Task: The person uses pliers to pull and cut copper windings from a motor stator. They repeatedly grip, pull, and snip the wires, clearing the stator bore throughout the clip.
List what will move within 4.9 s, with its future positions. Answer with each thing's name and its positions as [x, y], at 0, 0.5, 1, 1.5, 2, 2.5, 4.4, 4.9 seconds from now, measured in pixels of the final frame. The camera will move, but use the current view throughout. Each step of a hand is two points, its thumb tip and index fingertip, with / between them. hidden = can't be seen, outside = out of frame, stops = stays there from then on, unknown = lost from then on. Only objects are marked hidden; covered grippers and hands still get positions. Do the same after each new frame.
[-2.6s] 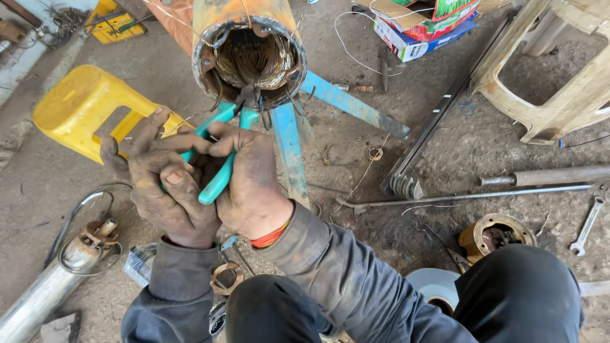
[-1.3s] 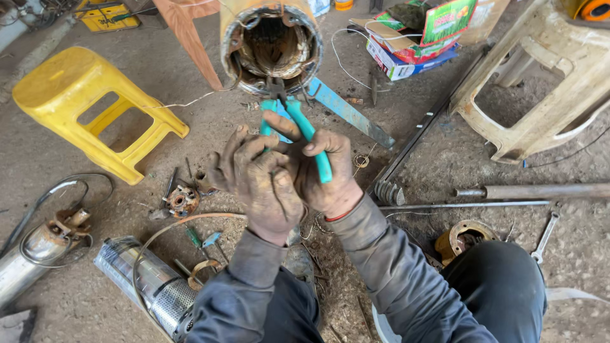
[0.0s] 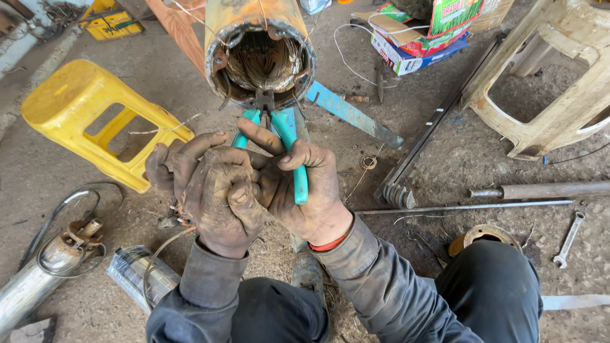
teal-handled cutting pliers: [269, 136] [247, 130] [295, 168] [318, 128] [312, 100] [309, 172] [406, 285] [397, 286]
left hand: [241, 184]/[241, 174] [204, 171]/[215, 160] [312, 241]/[304, 226] [278, 222]/[270, 202] [280, 224]/[268, 205] [272, 212]/[258, 196] unknown
right hand: [293, 162]/[237, 125] [228, 153]/[223, 132] [308, 201]/[296, 192] [329, 150]/[310, 140] [324, 128]/[326, 120] [325, 183]/[317, 159] [427, 337]/[394, 296] [416, 329]/[387, 296]

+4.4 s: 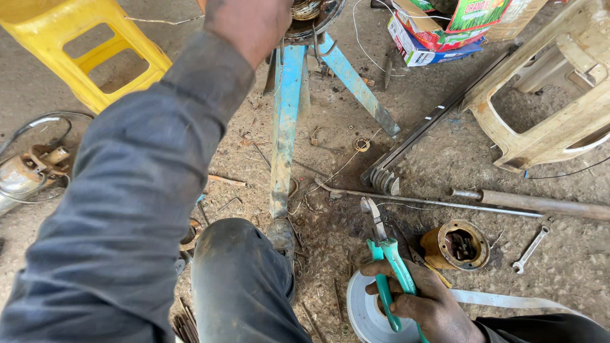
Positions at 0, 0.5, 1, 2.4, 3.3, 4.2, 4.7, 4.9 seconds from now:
teal-handled cutting pliers: [387, 262] [378, 262] [378, 270] [387, 263] [443, 253] [417, 235] [335, 52] [341, 36]
right hand: [399, 313]/[373, 271] [389, 305]/[365, 271] [387, 308]/[368, 282] [376, 295]/[367, 262] [441, 283]/[430, 244] [416, 269]/[404, 226] [340, 93]/[320, 54] [337, 56]/[331, 47]

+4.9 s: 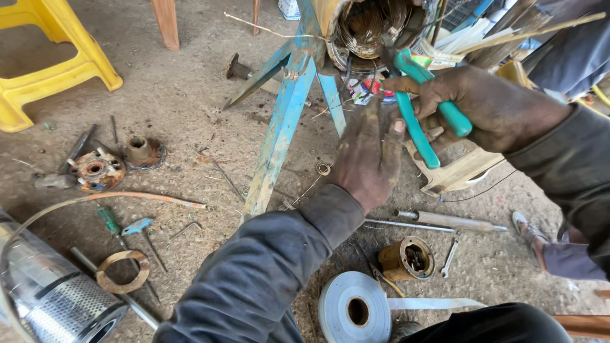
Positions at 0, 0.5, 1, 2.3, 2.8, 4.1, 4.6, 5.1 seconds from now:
teal-handled cutting pliers: [411, 91] [423, 78] [387, 88] [404, 233] [408, 272] [406, 289] [416, 299] [402, 264]
left hand: [399, 124]/[376, 94] [400, 119]/[389, 97] [337, 96]/[343, 71] [358, 76]/[345, 49] [328, 86]/[328, 50] unknown
right hand: [416, 107]/[388, 96] [428, 91]/[407, 94] [386, 133]/[385, 120] [396, 252]/[396, 248] [406, 294]/[408, 288] [415, 313]/[407, 291] [427, 323]/[415, 299] [421, 306]/[416, 287]

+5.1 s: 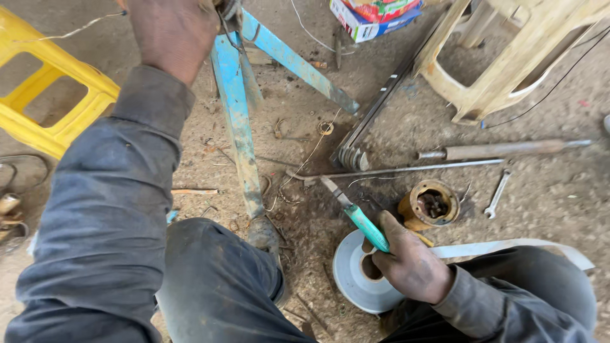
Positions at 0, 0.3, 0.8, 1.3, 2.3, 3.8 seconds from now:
teal-handled cutting pliers: [356, 215] [353, 188] [302, 121] [338, 186] [247, 24] [384, 178]
right hand: [378, 257]/[373, 237] [369, 229]/[345, 211] [313, 166]/[294, 141] [345, 223]/[332, 206] [270, 74]/[259, 61] [374, 206]/[387, 206]

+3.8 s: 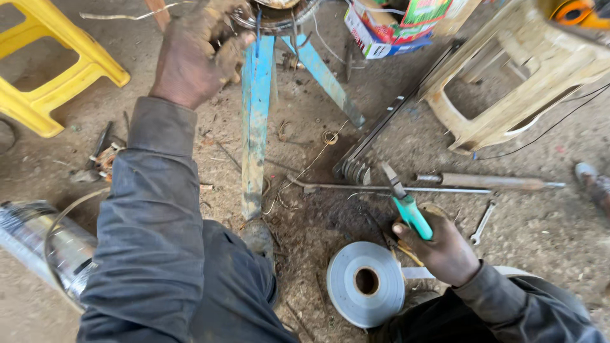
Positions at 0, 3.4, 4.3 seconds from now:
teal-handled cutting pliers: [407, 205] [367, 212] [318, 39]
left hand: [247, 36]/[242, 12] outside [290, 20]/outside
right hand: [396, 231]/[406, 232] [372, 244]/[385, 238] [322, 101]/[306, 66]

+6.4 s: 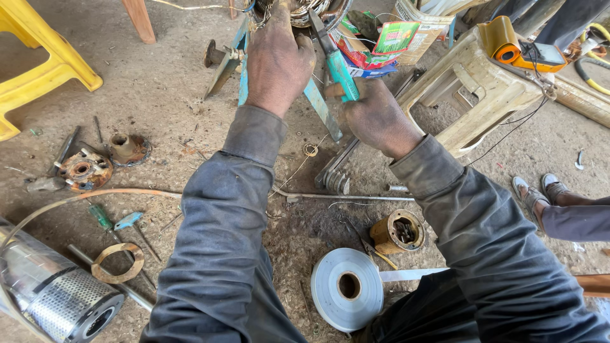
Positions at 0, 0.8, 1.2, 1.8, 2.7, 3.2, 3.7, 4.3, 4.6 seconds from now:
teal-handled cutting pliers: [335, 61] [337, 98] [355, 191] [349, 207] [341, 222] [344, 231] [358, 231] [357, 158] [326, 78]
left hand: [299, 33]/outside [295, 37]/[287, 8] [285, 24]/[263, 22] [243, 33]/[209, 31] unknown
right hand: [349, 113]/[330, 97] [344, 134]/[346, 130] [363, 221]/[367, 217] [363, 237]/[363, 233] [355, 250]/[355, 246] [364, 266]/[357, 252] [361, 263]/[343, 246] [381, 195]/[333, 166] [332, 100]/[303, 86]

